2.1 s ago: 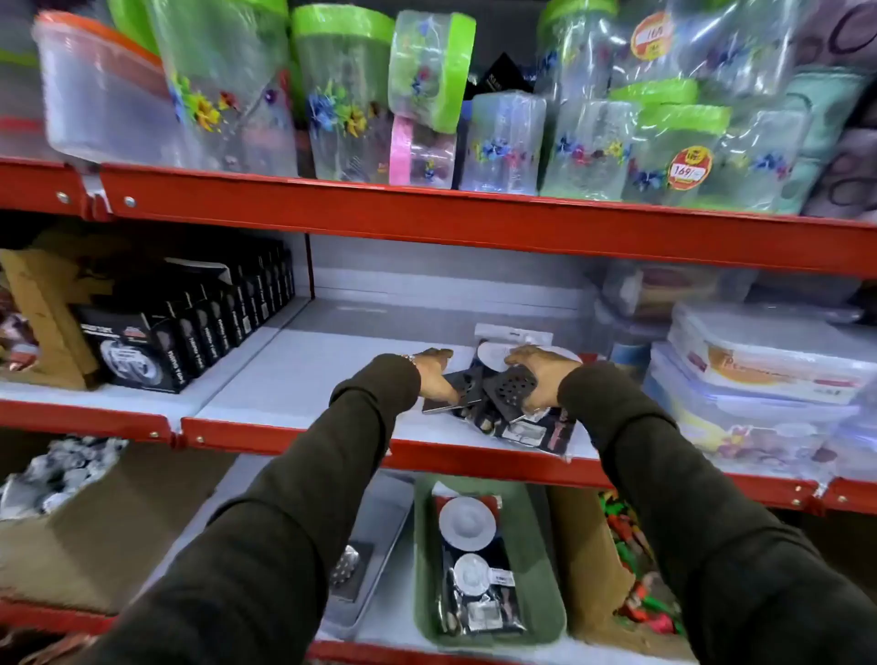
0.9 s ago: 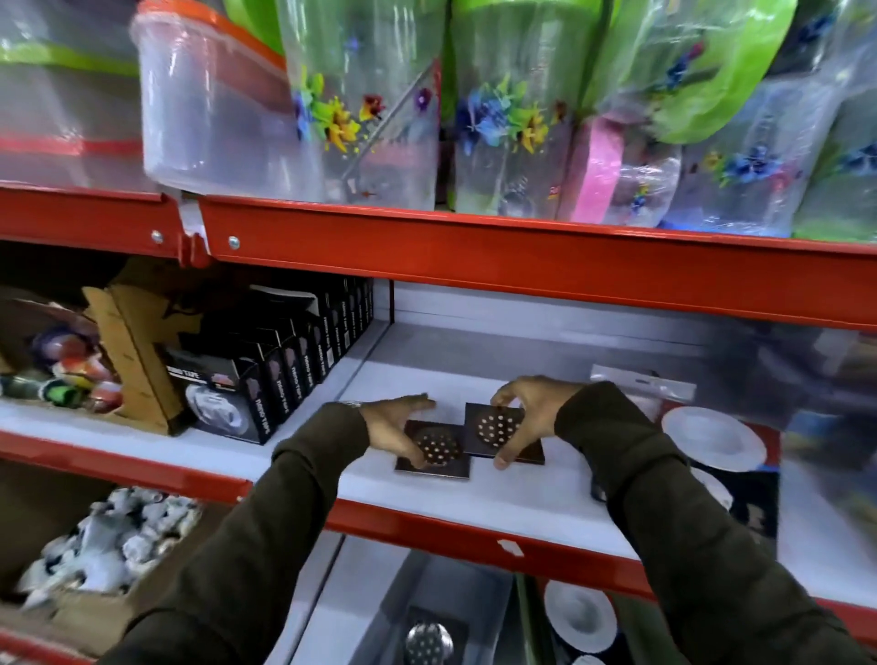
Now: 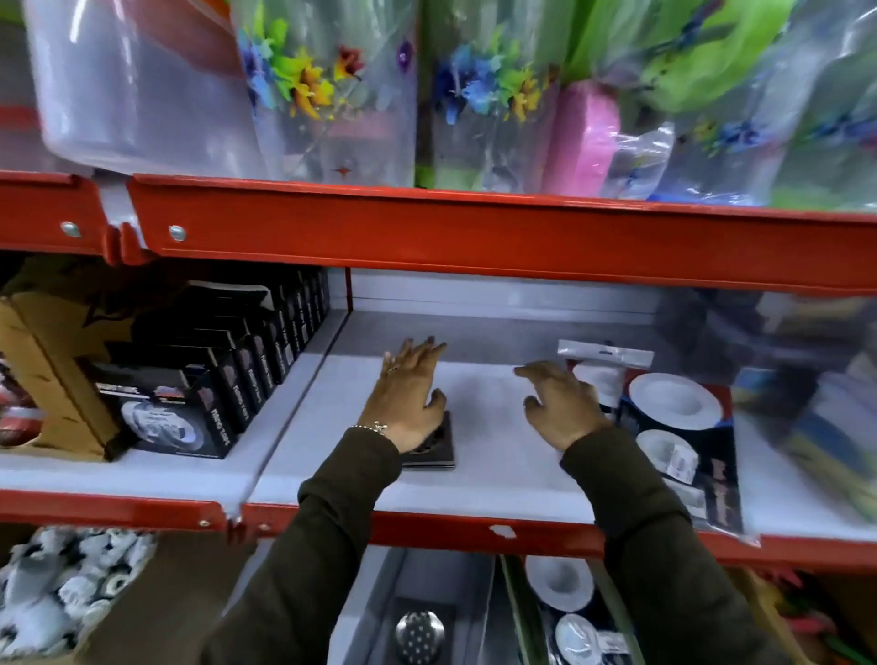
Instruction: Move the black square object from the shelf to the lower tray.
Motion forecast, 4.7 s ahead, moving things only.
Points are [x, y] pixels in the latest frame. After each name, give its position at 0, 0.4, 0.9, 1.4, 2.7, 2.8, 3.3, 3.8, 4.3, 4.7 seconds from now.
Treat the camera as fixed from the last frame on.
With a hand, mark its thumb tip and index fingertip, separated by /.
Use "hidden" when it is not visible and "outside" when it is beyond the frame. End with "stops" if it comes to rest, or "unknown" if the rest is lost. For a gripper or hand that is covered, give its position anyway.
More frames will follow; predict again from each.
black square drain cover: hidden hidden hidden hidden [352, 493] [352, 493] [352, 493] [352, 493] [406, 455] [385, 629]
black square drain cover: [432, 441] [432, 441] [432, 441] [432, 441] [413, 444] [412, 530] [410, 638] outside stops
packaged white round sink strainers: [678, 443] [679, 447] [630, 418] [669, 445] [657, 440] stops
left hand: [437, 389]/[440, 339] [624, 442]/[604, 436] [594, 457]/[577, 444] [629, 475]/[618, 472] [341, 459]/[325, 397] [342, 458]/[326, 396] stops
right hand: [529, 399]/[518, 367] [719, 463]/[742, 449] [669, 431]/[685, 417] [733, 495]/[716, 473] [403, 502]/[412, 397] [404, 611]/[402, 471] outside/[416, 602] [362, 541]/[396, 565] [410, 482]/[418, 423] outside/[379, 572]

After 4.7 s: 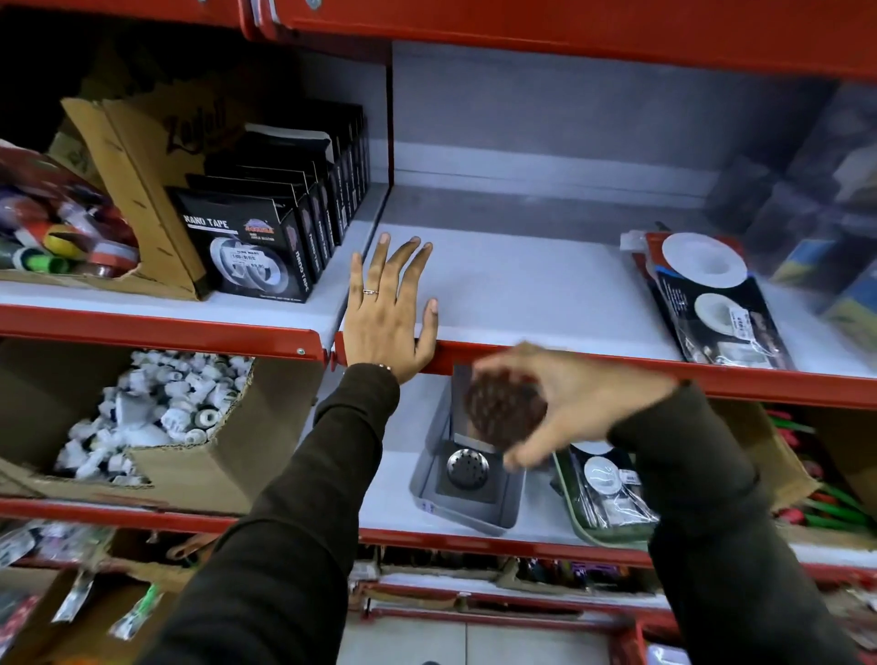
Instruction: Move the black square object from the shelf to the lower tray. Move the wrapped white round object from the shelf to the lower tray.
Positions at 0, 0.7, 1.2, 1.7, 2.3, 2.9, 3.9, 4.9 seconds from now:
black square drain cover: [500, 407] [467, 467] stops
packaged white round sink strainers: [717, 299] [717, 299] [717, 299] [718, 296] [745, 522] [672, 500] [672, 500] hidden
packaged white round sink strainers: hidden hidden hidden hidden [738, 317] [738, 317] [699, 296] [730, 536]
left hand: [427, 298]/[417, 240] [426, 300]/[420, 243] [513, 280]/[472, 236] [711, 324]/[664, 318] [683, 612]/[688, 587] [635, 510]/[616, 497] [669, 334]/[623, 318] [699, 635]/[716, 605]
right hand: [507, 467]/[473, 384] [466, 499]/[467, 437] [620, 347]/[640, 382] [784, 324]/[780, 336] [844, 627]/[793, 585] [732, 507]/[726, 497] [752, 332]/[754, 334] [817, 644]/[787, 614]

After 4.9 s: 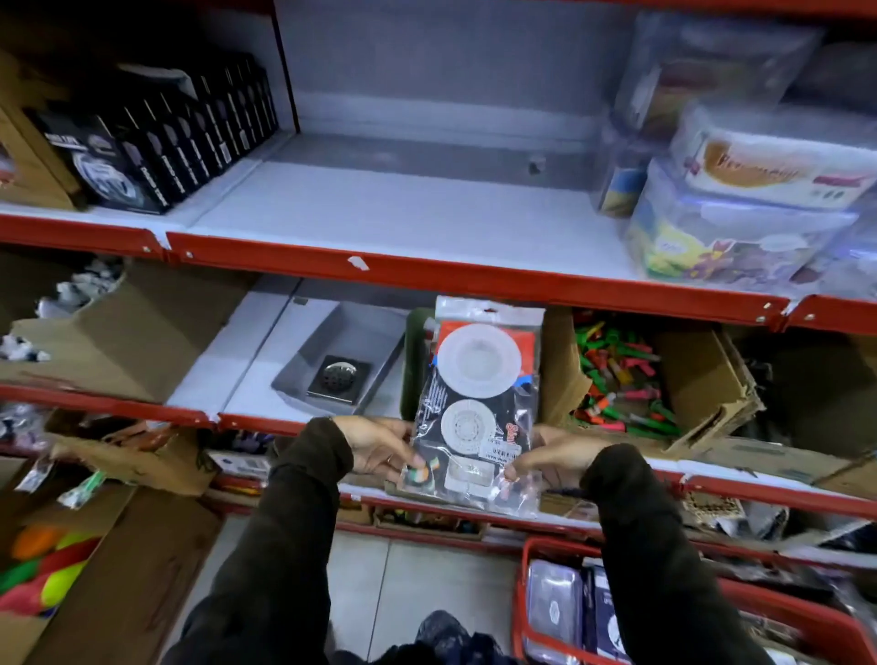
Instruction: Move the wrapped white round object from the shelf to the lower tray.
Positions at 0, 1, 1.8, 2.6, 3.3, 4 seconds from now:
packaged white round sink strainers: [473, 404] [454, 371] [454, 371] [454, 371] [456, 363] [460, 374]
left hand: [419, 469]/[438, 449] [352, 355]/[350, 350] [325, 375]/[317, 366] [334, 365]/[341, 338] [430, 380]/[423, 365] [440, 351]/[432, 350]
right hand: [505, 478]/[494, 459] [398, 364]/[403, 352] [337, 381]/[354, 378] [347, 353]/[374, 328] [472, 378]/[486, 369] [485, 330]/[479, 347]

